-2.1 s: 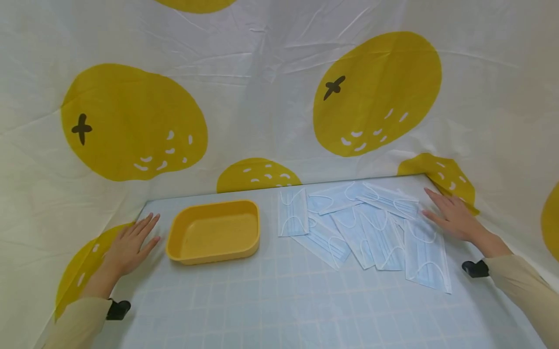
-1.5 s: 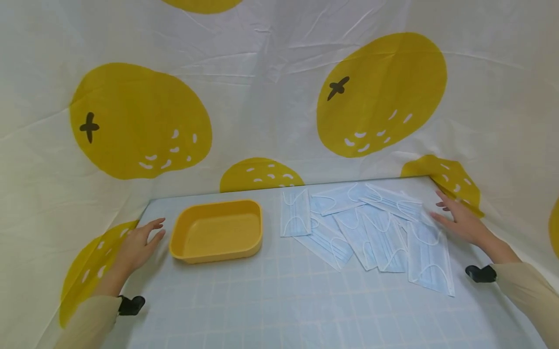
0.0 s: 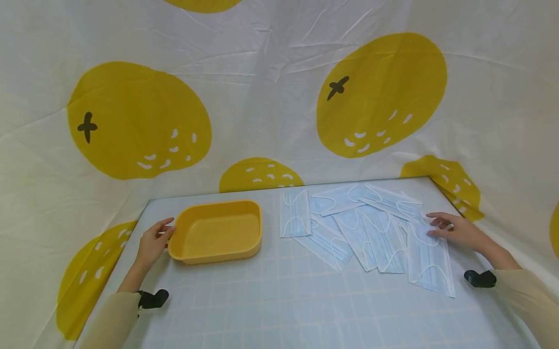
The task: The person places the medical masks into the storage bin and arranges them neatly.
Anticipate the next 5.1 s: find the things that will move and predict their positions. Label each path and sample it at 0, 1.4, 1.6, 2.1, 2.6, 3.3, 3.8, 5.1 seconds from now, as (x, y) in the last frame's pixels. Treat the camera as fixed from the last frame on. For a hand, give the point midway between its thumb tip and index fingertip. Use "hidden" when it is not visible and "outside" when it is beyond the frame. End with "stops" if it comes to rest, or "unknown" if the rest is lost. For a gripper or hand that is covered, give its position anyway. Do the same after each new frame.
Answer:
light blue medical mask: (429, 258) (427, 261) (428, 262) (431, 265) (431, 266) (423, 255) (417, 250) (390, 229)
right hand: (429, 227) (431, 236) (430, 235) (433, 236) (434, 237) (436, 227) (433, 223) (414, 208)

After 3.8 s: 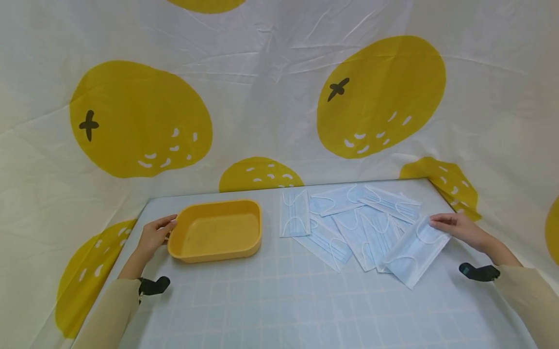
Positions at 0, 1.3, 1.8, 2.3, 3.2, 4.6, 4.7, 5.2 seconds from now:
light blue medical mask: (416, 250) (389, 229) (370, 231) (354, 232) (326, 232) (287, 236) (284, 237) (267, 235)
right hand: (432, 223) (412, 209) (395, 210) (378, 211) (348, 209) (309, 214) (306, 214) (292, 216)

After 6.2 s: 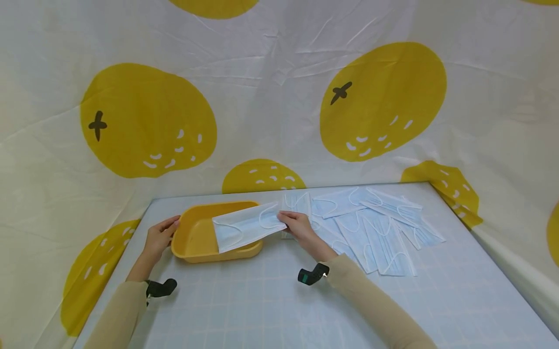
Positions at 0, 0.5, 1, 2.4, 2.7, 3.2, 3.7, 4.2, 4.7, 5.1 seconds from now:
light blue medical mask: (249, 226) (237, 225) (228, 221) (223, 229) (221, 231) (221, 234) stops
right hand: (277, 216) (266, 214) (257, 212) (244, 222) (244, 223) (246, 222) (245, 222) (242, 223) (244, 220) (255, 219)

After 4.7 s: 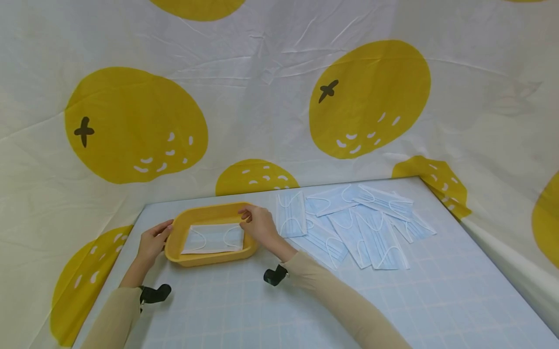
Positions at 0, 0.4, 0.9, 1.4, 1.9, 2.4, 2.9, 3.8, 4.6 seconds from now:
right hand: (237, 220) (248, 218) (273, 217) (296, 220) (304, 227) (304, 231) (309, 230) (318, 220) (323, 216)

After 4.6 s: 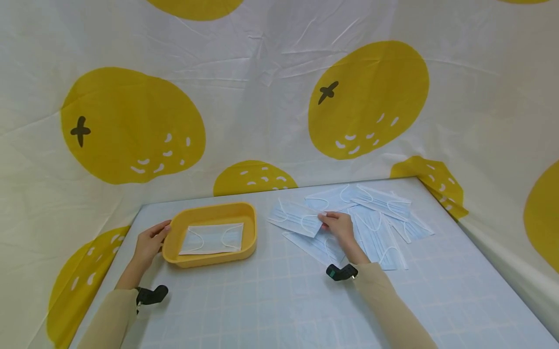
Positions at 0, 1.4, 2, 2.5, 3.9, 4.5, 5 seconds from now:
light blue medical mask: (295, 218) (293, 205) (279, 202) (258, 213) (224, 219) (213, 224) (211, 230)
right hand: (322, 216) (321, 202) (309, 200) (285, 207) (251, 209) (239, 213) (232, 218)

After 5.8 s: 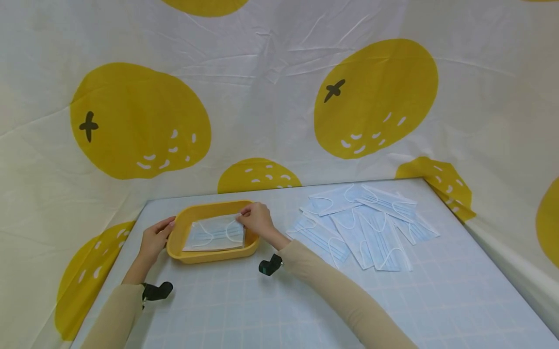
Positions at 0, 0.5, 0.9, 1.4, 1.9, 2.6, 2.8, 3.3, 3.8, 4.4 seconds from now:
right hand: (235, 219) (236, 218) (238, 218) (238, 217) (235, 219) (237, 216) (241, 215) (257, 213) (279, 211) (306, 211)

